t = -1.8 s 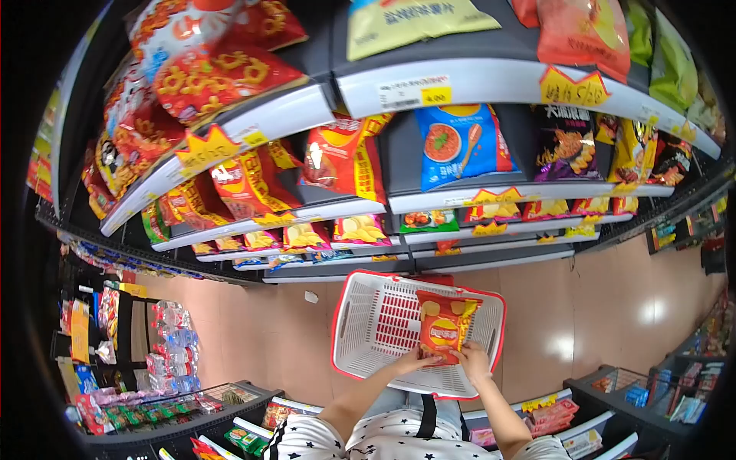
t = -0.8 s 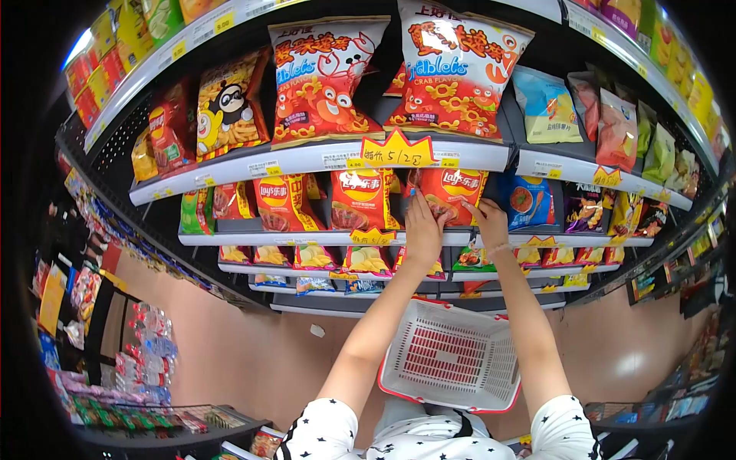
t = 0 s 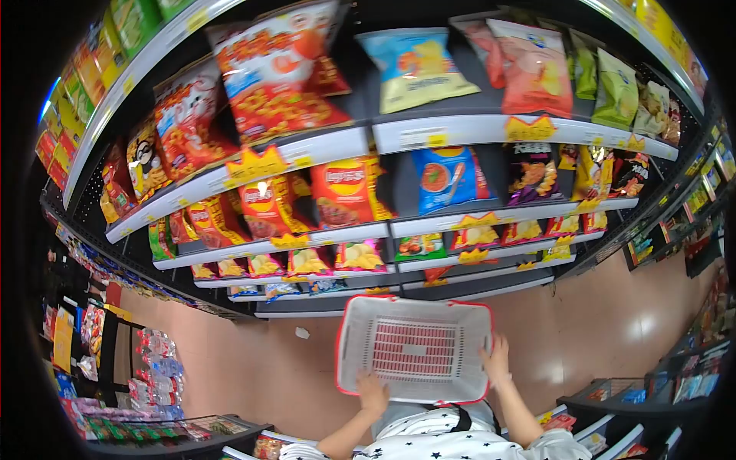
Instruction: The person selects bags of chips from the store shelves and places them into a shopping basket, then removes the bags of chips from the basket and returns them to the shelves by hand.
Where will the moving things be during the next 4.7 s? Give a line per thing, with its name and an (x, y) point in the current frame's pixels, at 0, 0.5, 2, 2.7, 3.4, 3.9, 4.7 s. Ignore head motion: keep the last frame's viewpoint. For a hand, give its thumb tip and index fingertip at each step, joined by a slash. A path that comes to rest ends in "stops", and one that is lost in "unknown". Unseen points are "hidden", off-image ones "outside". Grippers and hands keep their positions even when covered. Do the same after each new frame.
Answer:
blue Lay's chip bag: (450, 178) (450, 178) (444, 182) (444, 354) (392, 344) (392, 350) (390, 351)
left hand: (387, 387)/(371, 370) (418, 401)/(389, 408) (448, 181)/(423, 180) (433, 377)/(425, 371) (377, 363)/(367, 357) (412, 372)/(400, 369) (529, 175)/(499, 167)
right hand: (479, 349)/(494, 331) (482, 378)/(489, 372) (472, 186)/(474, 174) (456, 371)/(454, 365) (389, 362)/(394, 358) (455, 325)/(445, 333) (547, 176)/(554, 166)

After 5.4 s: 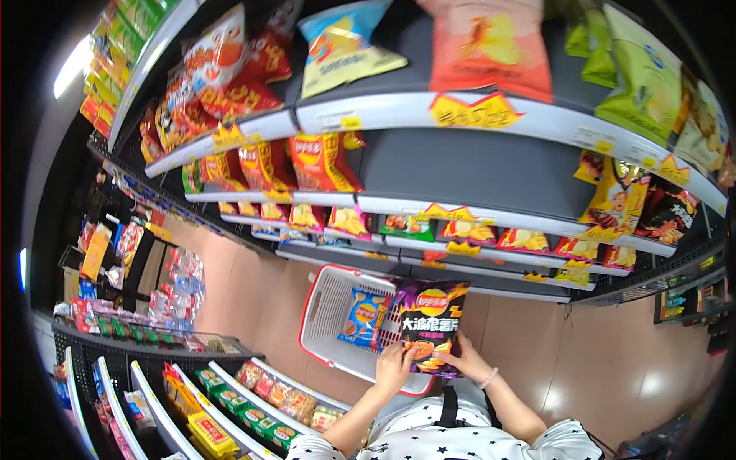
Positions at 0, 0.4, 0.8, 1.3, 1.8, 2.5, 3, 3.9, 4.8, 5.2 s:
purple and black wavy chip bag: (430, 327) (393, 338) (402, 326) (428, 340) (428, 340) (428, 340) (428, 340) (428, 340) hidden hidden
yellow potato snack bag: (618, 195) (618, 195) (618, 195) (618, 195) (618, 195) (537, 268) (409, 318) (407, 336) (407, 332) (407, 330)
yellow potato snack bag: (590, 167) (590, 167) (590, 167) (590, 167) (590, 167) (590, 167) (590, 167) (590, 167) (607, 183) (561, 237)
left hand: (416, 350)/(407, 349) (386, 341)/(381, 346) (396, 341)/(390, 336) (389, 338)/(382, 326) (612, 230)/(603, 197) (511, 305)/(506, 306) (378, 331)/(381, 333) (389, 336)/(374, 325) (606, 175)/(584, 164) (535, 276)/(532, 261)
right hand: (437, 357)/(447, 327) (399, 346)/(404, 343) (402, 342)/(415, 349) (443, 328)/(434, 330) (643, 219)/(663, 211) (559, 322)/(567, 290) (406, 351)/(414, 336) (436, 331)/(440, 322) (621, 197)/(633, 183) (577, 301)/(598, 274)

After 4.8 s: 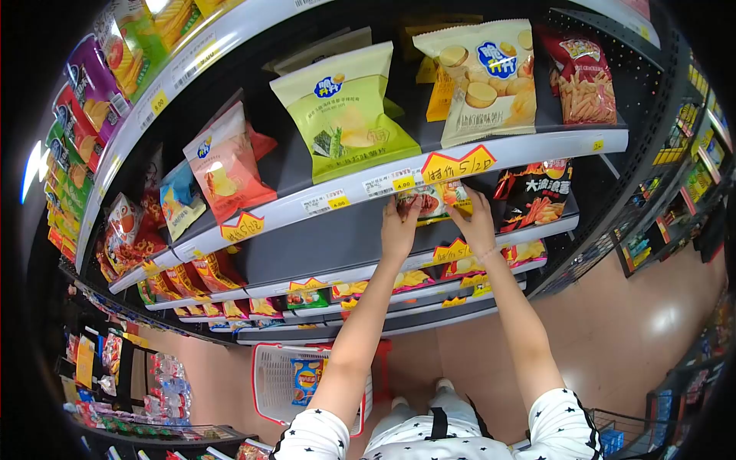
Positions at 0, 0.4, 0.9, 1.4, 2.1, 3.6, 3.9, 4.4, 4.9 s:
yellow potato snack bag: (435, 204) (380, 280) (298, 385) stops
black and red wavy chip bag: (536, 195) (536, 195) (536, 195) (536, 195) (536, 195) (320, 386) (331, 389) stops
left hand: (416, 201)/(398, 199) (358, 322)/(350, 310) (288, 405)/(290, 403) (294, 398)/(289, 401) (369, 343)/(356, 330) (307, 400)/(305, 397) (322, 398)/(316, 396) (310, 398)/(295, 394) (446, 303)/(433, 287)
right hand: (449, 211)/(466, 188) (411, 331)/(426, 301) (309, 408)/(315, 383) (300, 403)/(312, 396) (515, 284)/(517, 275) (327, 405)/(336, 394) (332, 404)/(349, 390) (328, 404)/(337, 390) (545, 236)/(555, 227)

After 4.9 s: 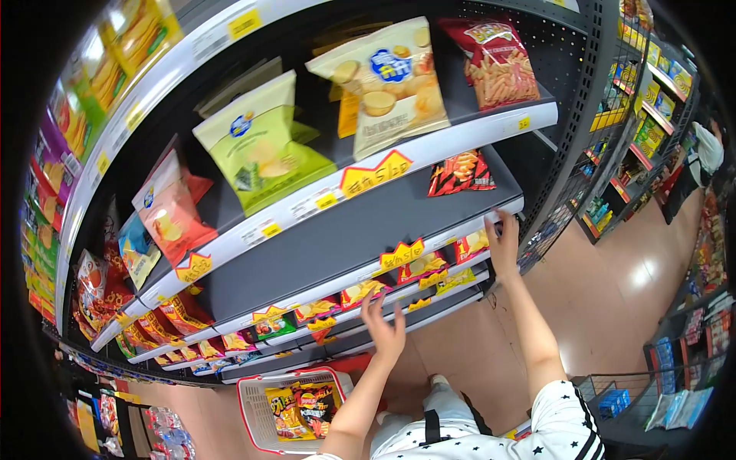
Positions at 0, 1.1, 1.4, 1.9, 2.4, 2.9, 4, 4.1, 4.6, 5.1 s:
black and red wavy chip bag: (316, 406) (316, 406) (316, 406) (316, 406) (316, 406) (316, 409) (362, 356) (389, 322) (444, 179) (420, 187)
black and red wavy chip bag: (461, 174) (373, 345) (288, 409) (288, 416) stops
left hand: (399, 307)/(382, 294) (353, 381)/(328, 358) (279, 427)/(267, 420) (275, 426)/(267, 420) (281, 430)/(272, 428) (302, 424)/(287, 415) (350, 398)/(325, 377) (374, 370)/(354, 350) (423, 191)/(404, 180) (364, 302)/(362, 289)
right hand: (487, 223)/(496, 213) (405, 392)/(404, 384) (312, 435)/(309, 427) (298, 440)/(306, 433) (424, 390)/(425, 388) (402, 417)/(403, 416) (375, 380)/(375, 370) (405, 349)/(410, 334) (457, 170)/(467, 157) (451, 181)/(465, 165)

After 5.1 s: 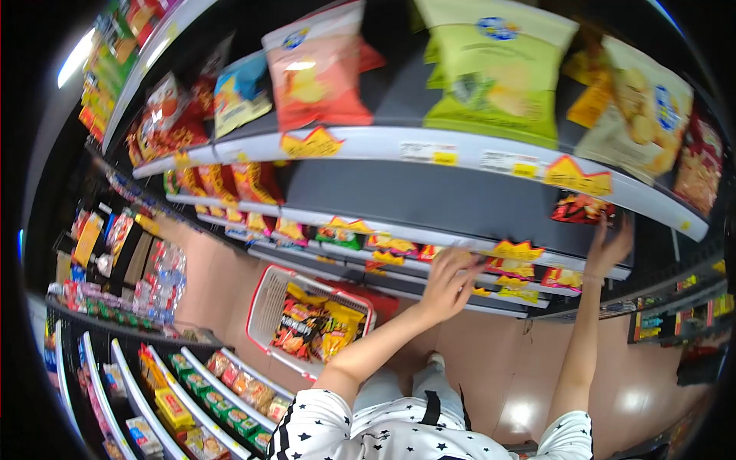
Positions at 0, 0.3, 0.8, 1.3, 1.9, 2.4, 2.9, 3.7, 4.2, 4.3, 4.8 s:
yellow potato snack bag: (340, 329) (340, 329) (340, 329) (340, 329) (340, 329) (340, 329) (340, 329) (336, 331) (315, 320) (331, 303) (489, 198)
black and red wavy chip bag: (299, 325) (299, 325) (302, 326) (297, 326) (518, 297) (595, 225) stops
left hand: (471, 280)/(481, 269) (325, 336)/(318, 323) (286, 322)/(281, 322) (284, 335)/(280, 344) (474, 339)/(478, 306) (570, 253)/(573, 216) (359, 328)/(352, 319) (322, 337)/(316, 339) (301, 329)/(292, 331) (314, 323)/(304, 319) (474, 205)/(455, 172)
right hand: (603, 221)/(622, 216) (461, 316)/(467, 307) (301, 339)/(307, 342) (301, 346)/(310, 335) (505, 331)/(528, 314) (594, 237)/(613, 224) (582, 289)/(592, 284) (330, 345)/(338, 346) (317, 344)/(333, 345) (335, 335)/(348, 330) (498, 201)/(509, 201)

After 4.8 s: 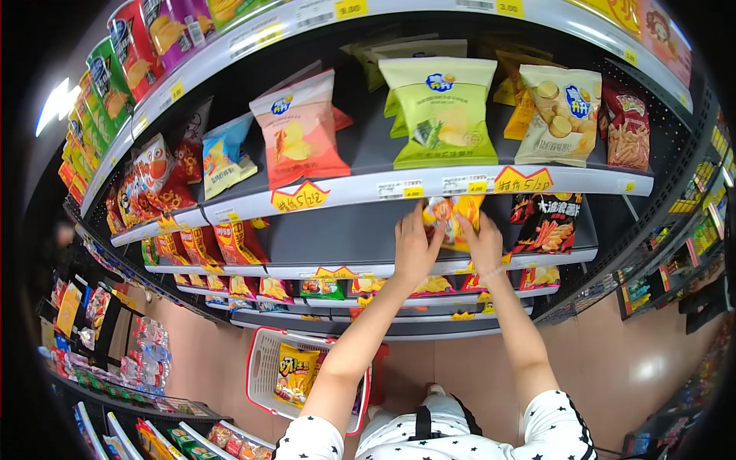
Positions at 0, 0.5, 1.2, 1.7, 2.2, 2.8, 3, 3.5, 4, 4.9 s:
purple and black wavy chip bag: (326, 375) (326, 375) (326, 375) (326, 375) (326, 375) (326, 375) (326, 375) (337, 374) (353, 383) (341, 269)
yellow potato snack bag: (453, 220) (447, 216) (421, 208) stops
yellow potato snack bag: (296, 374) (296, 374) (298, 372) (312, 379) (310, 366) (456, 224) (457, 223) (446, 221) stops
left hand: (442, 228)/(421, 205) (433, 216)/(414, 199) (284, 379)/(269, 375) (289, 387)/(288, 387) (297, 397)/(295, 394) (432, 229)/(430, 225) (431, 234)/(427, 227) (338, 372)/(328, 366) (337, 391)/(324, 387) (310, 298)/(301, 303)
right hand: (461, 221)/(471, 219) (459, 202)/(474, 198) (314, 385)/(322, 384) (305, 395)/(316, 397) (326, 398)/(335, 369) (469, 230)/(484, 203) (466, 232)/(480, 211) (420, 324)/(431, 311) (346, 390)/(356, 393) (340, 308)/(360, 293)

